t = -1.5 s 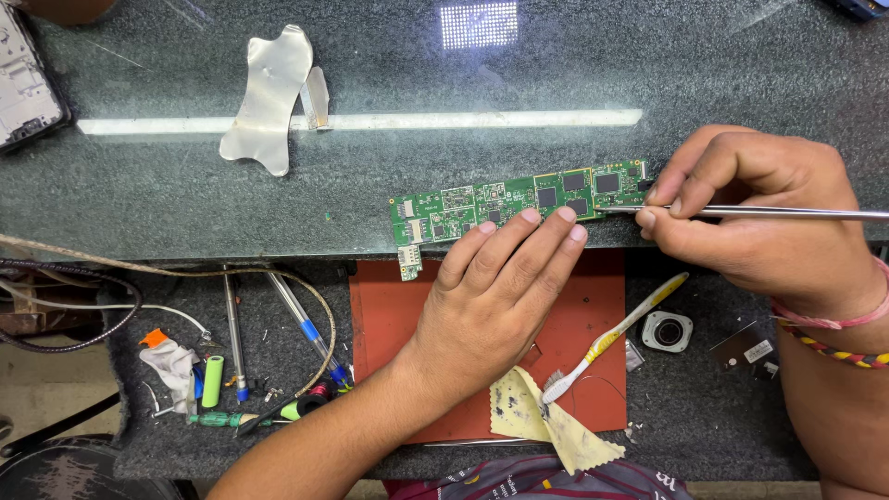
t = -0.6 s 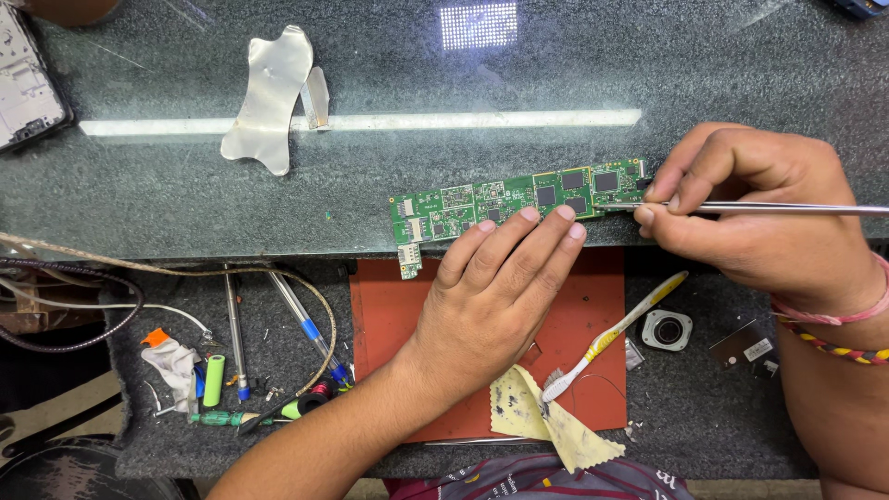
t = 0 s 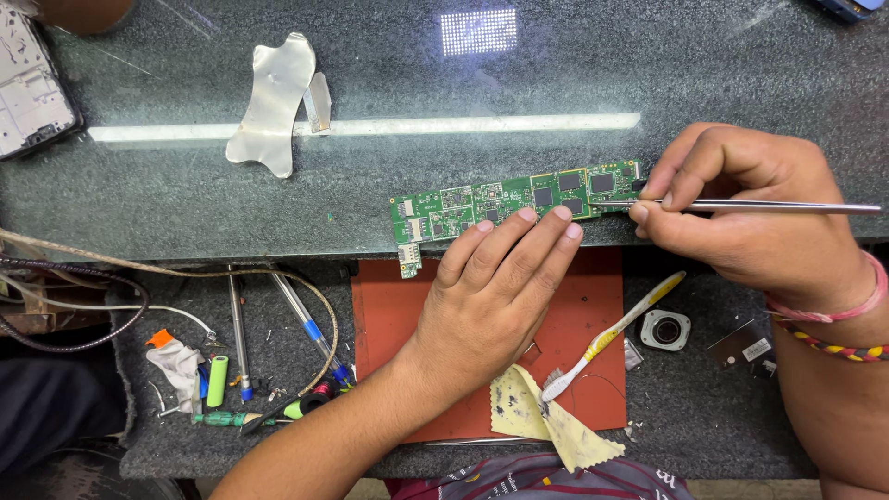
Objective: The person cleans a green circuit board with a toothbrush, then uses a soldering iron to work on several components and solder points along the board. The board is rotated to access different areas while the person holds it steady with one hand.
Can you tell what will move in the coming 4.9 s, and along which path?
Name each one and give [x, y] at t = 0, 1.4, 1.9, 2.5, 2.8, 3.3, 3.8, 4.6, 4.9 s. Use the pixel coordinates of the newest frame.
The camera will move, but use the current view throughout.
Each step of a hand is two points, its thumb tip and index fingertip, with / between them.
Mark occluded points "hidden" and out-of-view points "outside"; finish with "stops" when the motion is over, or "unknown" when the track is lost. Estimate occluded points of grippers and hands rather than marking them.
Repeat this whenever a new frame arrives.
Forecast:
metal tweezers: [739, 206] [774, 306] [596, 372] [626, 364] stops
white and yellow toothbrush: [610, 335] [610, 335] [610, 335] [662, 317] [699, 245] [641, 270] [635, 263] stops
right hand: [646, 214]/[681, 214] [680, 307]/[728, 317] [604, 391]/[624, 369] [661, 339]/[647, 307] [711, 285]/[703, 230] [660, 312]/[631, 247] [658, 308]/[642, 254] [646, 298]/[632, 234] [683, 322]/[664, 260]

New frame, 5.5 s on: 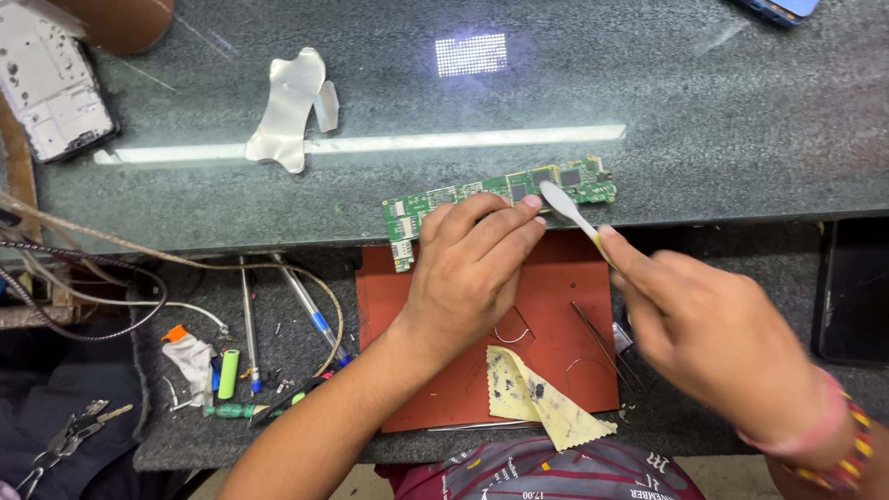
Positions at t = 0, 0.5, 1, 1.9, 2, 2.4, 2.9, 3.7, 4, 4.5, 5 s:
metal tweezers: [606, 344] [606, 344] [606, 344] [664, 279] [651, 293] [575, 325] [572, 338] stops
white and yellow toothbrush: [601, 247] [617, 253] [627, 290] [662, 382] stops
black corded soldering iron: hidden hidden hidden hidden hidden hidden hidden hidden hidden [510, 350] [695, 287]
left hand: [519, 247]/[539, 220] [518, 242]/[539, 220] [516, 247]/[536, 220] [514, 251]/[529, 214] [519, 254]/[533, 216] [427, 257]/[426, 229] [165, 361]/[124, 350] [216, 432]/[194, 427] [236, 440]/[215, 437] [484, 435]/[521, 441] [531, 321]/[548, 260]
right hand: [625, 289]/[604, 232] [637, 300]/[611, 233] [651, 316]/[623, 278] [676, 250]/[665, 277] [637, 277]/[633, 292] [569, 341]/[577, 317] [557, 326]/[573, 321] [555, 317]/[576, 316] [561, 326]/[574, 313] [538, 395]/[553, 381] [685, 317]/[691, 284]

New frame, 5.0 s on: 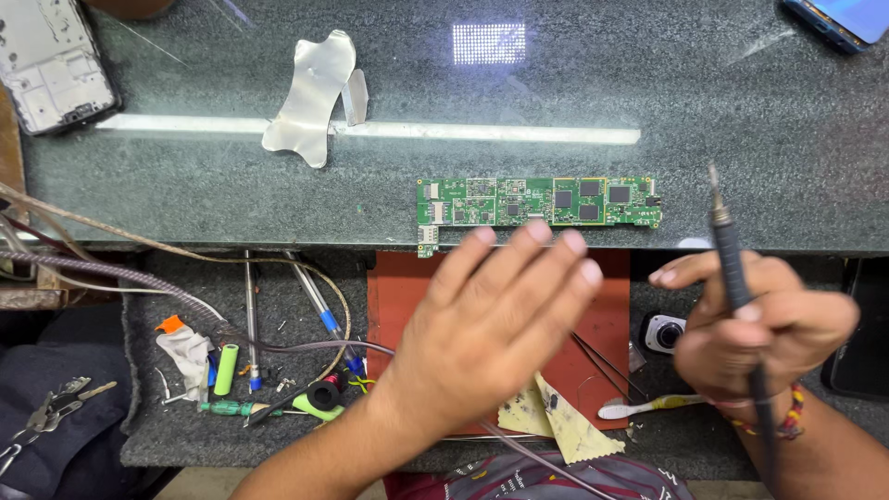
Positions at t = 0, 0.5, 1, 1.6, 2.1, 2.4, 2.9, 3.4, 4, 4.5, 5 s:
left hand: [563, 333]/[590, 272] [553, 315]/[549, 222] [537, 301]/[546, 223] stops
right hand: [731, 340]/[732, 304] [691, 273]/[723, 271] [666, 278]/[700, 274] [663, 277]/[703, 278] [664, 275]/[701, 276] [663, 275]/[700, 276] [663, 276]/[703, 277] [668, 273]/[704, 271] [662, 267]/[703, 271] [675, 272]/[712, 273] [678, 272]/[713, 270]

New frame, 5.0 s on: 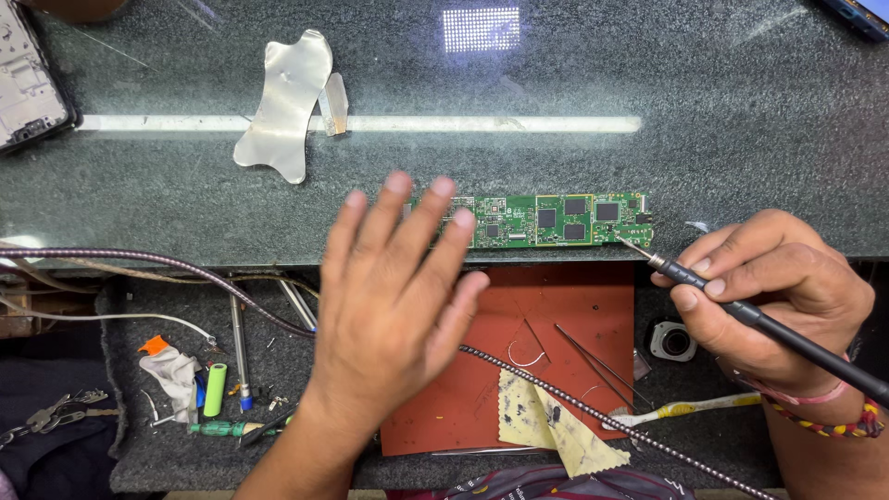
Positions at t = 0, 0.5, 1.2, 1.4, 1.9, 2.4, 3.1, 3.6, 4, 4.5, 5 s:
green circuit board: [521, 221] [541, 225] [547, 227] [548, 227] [548, 226] [547, 227] [547, 227] [546, 226] [544, 225] [545, 225] [556, 225]
left hand: [476, 279]/[466, 221] [498, 311]/[482, 249] [470, 300]/[503, 264] [477, 303]/[504, 267] [478, 305]/[506, 267] [475, 303]/[506, 267] [476, 302]/[503, 268] [471, 300]/[505, 268] [470, 299]/[503, 268] [471, 301]/[502, 267] [482, 309]/[513, 274]
right hand: [680, 287]/[718, 285] [688, 275]/[721, 273] [667, 259]/[712, 266] [667, 257]/[712, 265] [665, 259]/[710, 267] [666, 262]/[710, 267] [667, 261]/[708, 266] [673, 256]/[712, 266] [670, 252]/[710, 262] [670, 254]/[710, 264] [684, 267]/[727, 268]

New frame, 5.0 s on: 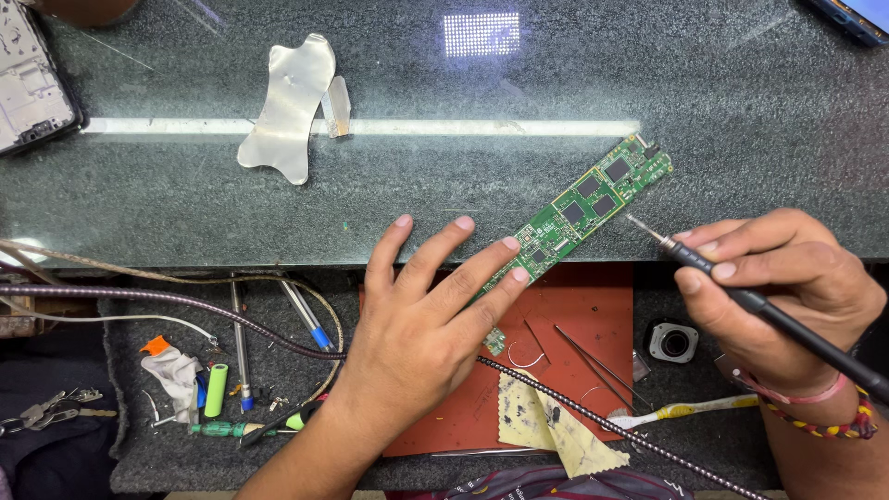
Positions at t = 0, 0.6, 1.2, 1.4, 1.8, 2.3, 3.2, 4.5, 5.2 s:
green circuit board: [558, 231] [564, 244] [560, 250] stops
black corded soldering iron: [761, 307] [739, 327] [732, 332] [732, 331] [730, 332] [731, 330] [757, 302] stops
left hand: [486, 314]/[517, 279] [515, 334]/[539, 297] [536, 346]/[535, 303] [535, 344]/[535, 304] [528, 339]/[534, 304] [522, 336]/[532, 306] [491, 337]/[527, 309] stops
right hand: [684, 272]/[727, 273] [654, 296]/[692, 297] [651, 305]/[686, 301] [649, 303]/[683, 299] [647, 304]/[681, 303] [650, 303]/[682, 299] [677, 268]/[711, 269] stops

